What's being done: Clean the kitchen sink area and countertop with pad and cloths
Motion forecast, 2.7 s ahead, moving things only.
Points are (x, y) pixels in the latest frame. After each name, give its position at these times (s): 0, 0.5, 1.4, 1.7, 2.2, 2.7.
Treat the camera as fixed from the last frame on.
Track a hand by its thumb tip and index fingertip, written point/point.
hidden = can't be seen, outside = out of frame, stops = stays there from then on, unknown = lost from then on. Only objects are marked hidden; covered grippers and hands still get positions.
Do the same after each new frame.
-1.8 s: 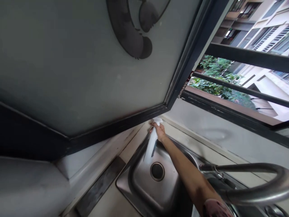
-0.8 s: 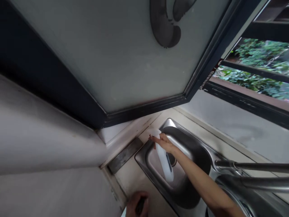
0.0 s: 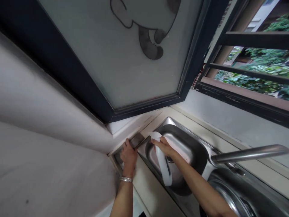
white spray bottle: (163, 160) (160, 154) (151, 163) (151, 163) (137, 172) (147, 186)
dark rectangular sharpening stone: (131, 148) (134, 149) (128, 159) stops
steel wool scouring pad: hidden hidden (140, 171) (149, 199) (146, 214) outside
left hand: (135, 148)/(127, 140) (136, 153)/(131, 147) (138, 168)/(137, 157) (148, 197)/(150, 182) (144, 212)/(147, 196) (146, 205)/(141, 184)
right hand: (151, 141)/(153, 146) (147, 138)/(149, 142) (129, 151)/(135, 153) (128, 152)/(135, 154) (117, 160)/(121, 162) (122, 168)/(128, 169)

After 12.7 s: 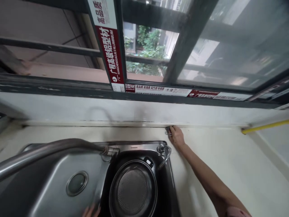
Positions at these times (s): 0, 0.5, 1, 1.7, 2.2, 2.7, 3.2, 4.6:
steel wool scouring pad: (168, 130) (168, 134) (145, 132) (194, 129) (166, 130) (159, 130) (141, 132) (179, 183)
right hand: (168, 133)/(167, 128) (170, 137)/(166, 132) (148, 133)/(143, 129) (194, 132)/(193, 129) (167, 133)/(164, 127) (161, 133)/(157, 129) (143, 134)/(139, 132) (176, 180)/(175, 172)

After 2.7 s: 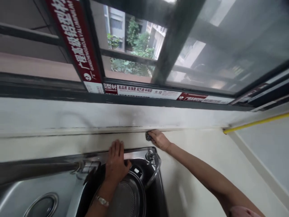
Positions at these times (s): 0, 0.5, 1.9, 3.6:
steel wool scouring pad: (149, 136) (129, 138) (171, 195) (109, 140)
left hand: (127, 158)/(122, 143) (126, 160)/(123, 144) outside unknown
right hand: (152, 139)/(147, 134) (132, 141)/(127, 138) (168, 193)/(166, 183) (114, 142)/(111, 138)

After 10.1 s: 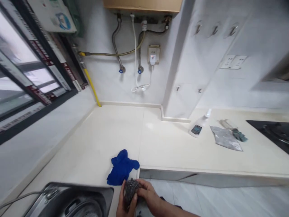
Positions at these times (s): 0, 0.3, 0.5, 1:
steel wool scouring pad: (131, 190) (144, 185) (166, 161) (180, 155)
right hand: (136, 189)/(132, 187) (147, 177)/(143, 181) (167, 158)/(165, 156) (183, 153)/(179, 152)

